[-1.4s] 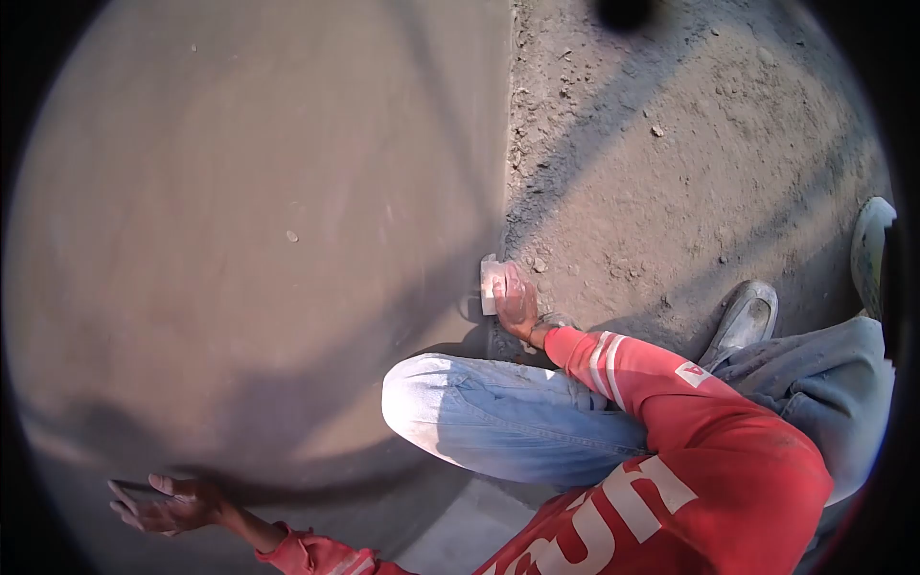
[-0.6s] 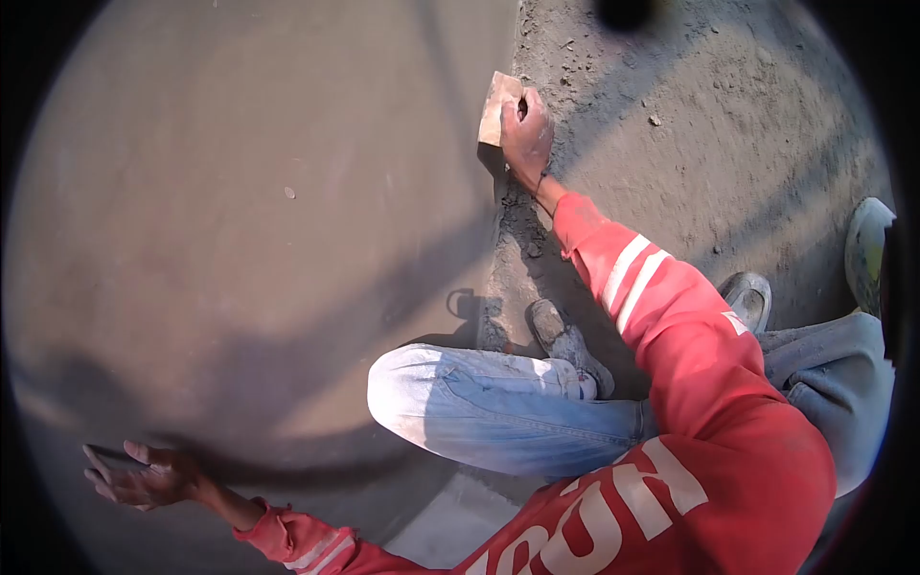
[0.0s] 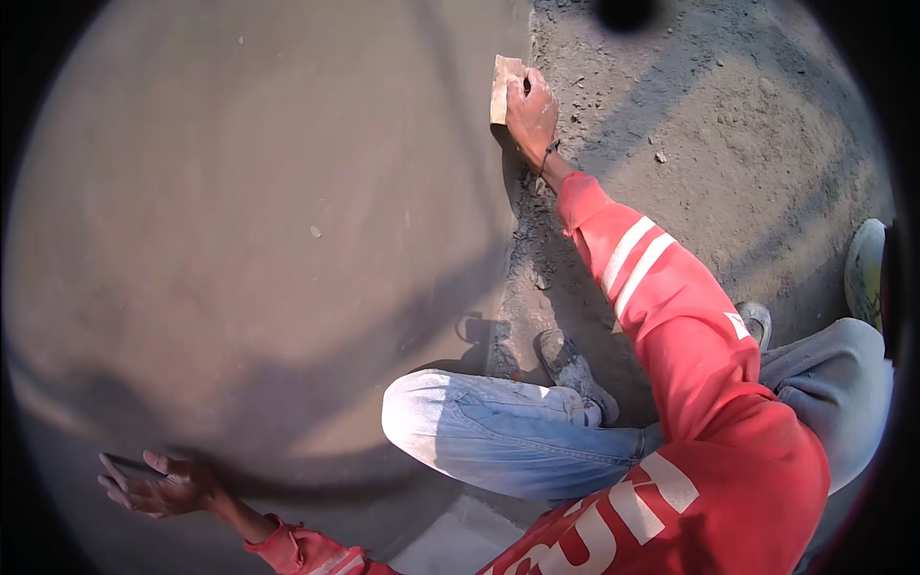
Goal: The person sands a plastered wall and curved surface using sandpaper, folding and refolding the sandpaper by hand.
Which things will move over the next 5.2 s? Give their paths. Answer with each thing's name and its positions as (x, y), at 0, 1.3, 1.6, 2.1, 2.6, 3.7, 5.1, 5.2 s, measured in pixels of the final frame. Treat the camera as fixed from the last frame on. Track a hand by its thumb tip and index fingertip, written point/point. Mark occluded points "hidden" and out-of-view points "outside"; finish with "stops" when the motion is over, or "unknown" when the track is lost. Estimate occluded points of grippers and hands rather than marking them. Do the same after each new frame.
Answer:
folded brown sandpaper: (506, 91) (473, 25) (664, 38) outside outside outside outside outside
left hand: (143, 457)/(104, 453) outside outside outside outside unknown
right hand: (512, 87)/(520, 91) outside (687, 8)/(670, 11) outside outside outside outside outside

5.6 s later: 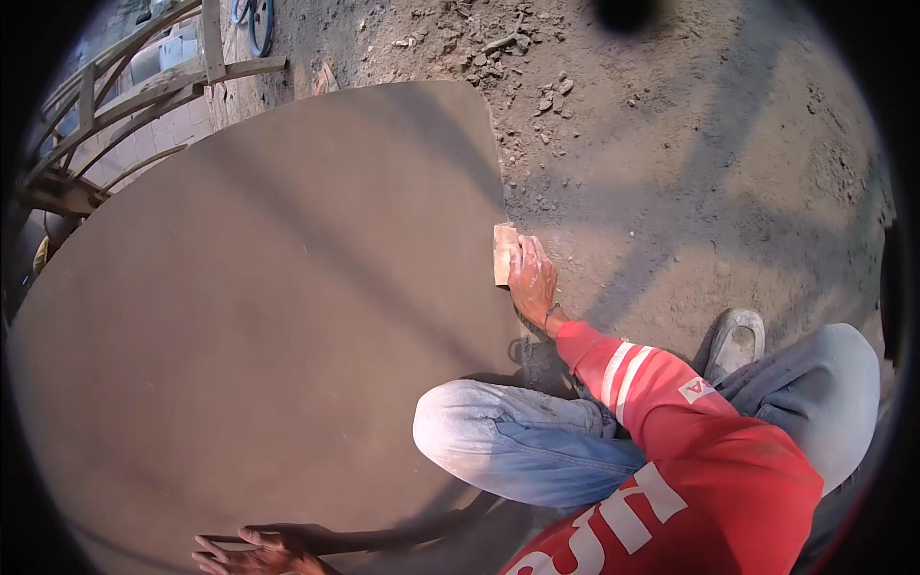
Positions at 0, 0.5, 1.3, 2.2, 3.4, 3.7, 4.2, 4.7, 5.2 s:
folded brown sandpaper: (505, 254) (505, 254) (498, 167) (507, 312) (504, 308) (478, 246) (481, 151) (488, 158) (474, 147)
left hand: (239, 531)/(198, 538) (242, 530)/(200, 537) (243, 531)/(200, 537) (238, 518)/(196, 520) (233, 504)/(192, 505) (236, 503)/(195, 505) (236, 514)/(195, 518) (234, 528)/(192, 536) (229, 532)/(188, 539)
right hand: (514, 239)/(519, 226) (513, 234)/(518, 221) (508, 163)/(514, 156) (512, 294)/(517, 278) (510, 296)/(514, 282) (486, 241)/(494, 233) (490, 140)/(495, 141) (499, 141)/(502, 136) (488, 138)/(492, 132)

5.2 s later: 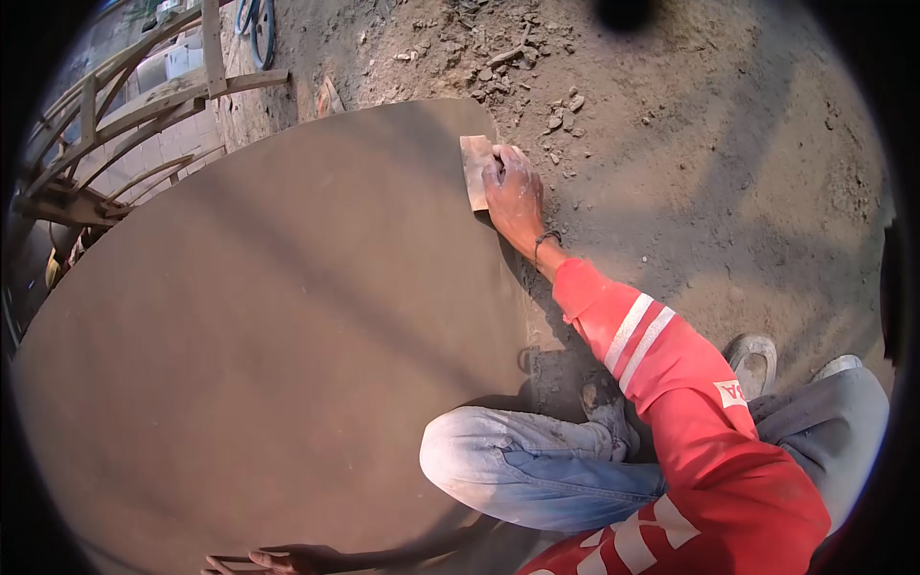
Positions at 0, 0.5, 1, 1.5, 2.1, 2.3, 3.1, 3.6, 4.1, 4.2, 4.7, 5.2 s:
folded brown sandpaper: (476, 172) (426, 135) (403, 148) (491, 162) (484, 142) (502, 215) (507, 231) (496, 141) (528, 271) (534, 299) (517, 218) (537, 311)
left hand: (250, 555)/(213, 561) (250, 556)/(209, 559) (252, 558)/(211, 562) (259, 556)/(222, 563) (253, 551)/(211, 558) (253, 552)/(211, 561) (268, 547)/(230, 553) (287, 528)/(251, 535) (295, 528)/(263, 529) (312, 540)/(285, 533) (441, 489)/(416, 465) (467, 493)/(435, 458)
right hand: (490, 163)/(494, 154) (445, 122)/(454, 121) (397, 130)/(403, 119) (502, 151)/(507, 140) (500, 142)/(506, 131) (516, 198)/(520, 188) (519, 227)/(524, 215) (510, 135)/(517, 122) (536, 268)/(540, 256) (541, 293)/(545, 282) (523, 213)/(529, 200) (539, 309)/(548, 295)

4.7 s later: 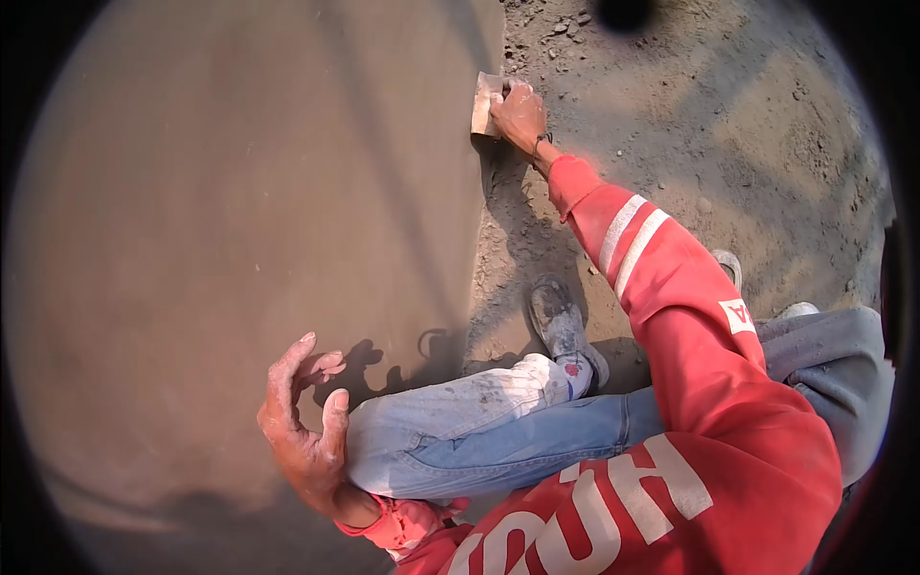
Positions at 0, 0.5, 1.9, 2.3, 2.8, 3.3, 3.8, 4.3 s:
folded brown sandpaper: (487, 105) (483, 213) (475, 173) (487, 168) (468, 238) (458, 272) (458, 308) (455, 300)
left hand: (343, 385)/(305, 338) (387, 402)/(338, 326) (381, 430)/(319, 352) (392, 430)/(326, 344) (396, 436)/(325, 348) (400, 444)/(323, 349) stops
right hand: (497, 98)/(503, 93) (488, 208)/(497, 198) (472, 173)/(486, 163) (484, 169)/(498, 169) (468, 233)/(479, 221) (458, 263)/(468, 247) (459, 285)/(468, 269) (457, 286)/(469, 264)

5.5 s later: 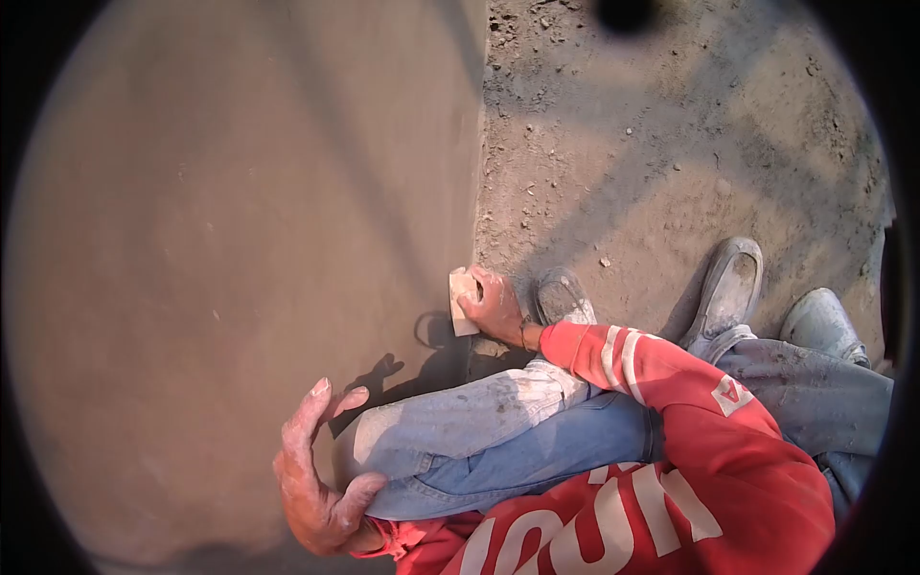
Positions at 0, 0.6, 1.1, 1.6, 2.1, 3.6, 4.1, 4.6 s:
folded brown sandpaper: (463, 302) (453, 226) (446, 289) (445, 278) (435, 203) (444, 185) (424, 182) (438, 190)
left hand: (398, 482)/(312, 382) (399, 486)/(318, 387) (402, 481)/(319, 381) (403, 478)/(320, 377) (404, 476)/(323, 384) (403, 490)/(322, 403) stops
right hand: (464, 281)/(470, 258) (450, 220)/(463, 205) (446, 272)/(455, 261) (445, 262)/(455, 247) (436, 195)/(443, 187) (443, 168)/(451, 163) (428, 169)/(442, 169) (438, 168)/(449, 165)

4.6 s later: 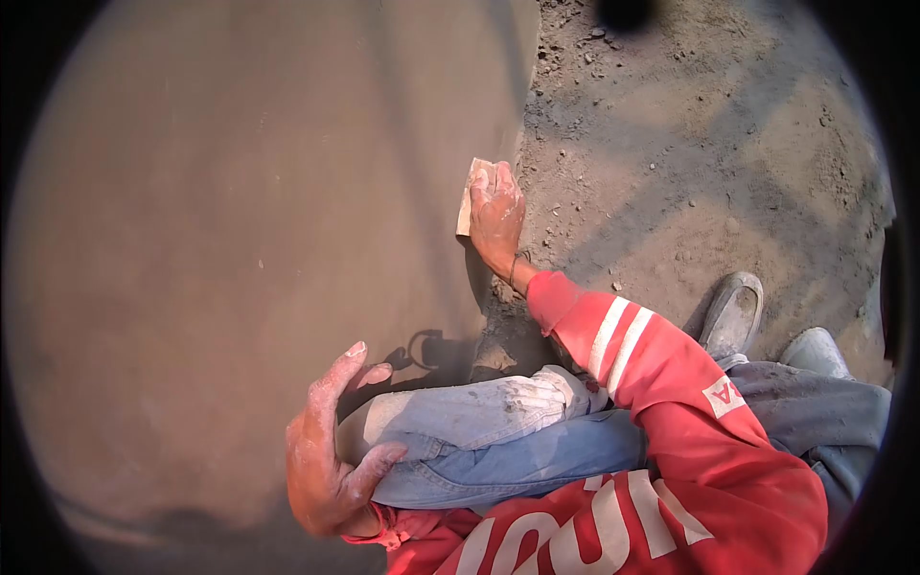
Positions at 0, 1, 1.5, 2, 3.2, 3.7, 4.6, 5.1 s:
folded brown sandpaper: (476, 197) (476, 181) (470, 197) (460, 236) (468, 212) (462, 213) (445, 217) (438, 203)
left hand: (421, 460)/(356, 361) (422, 466)/(359, 369) (426, 463)/(363, 367) (422, 464)/(358, 370) (421, 473)/(353, 381) (425, 468)/(361, 377) (423, 469)/(366, 381) (420, 465)/(362, 375)
right hand: (480, 176)/(488, 176) (480, 168)/(489, 164) (477, 183)/(487, 177) (471, 213)/(483, 199) (473, 192)/(482, 192) (472, 195)/(481, 192) (442, 209)/(453, 201) (442, 181)/(456, 185)

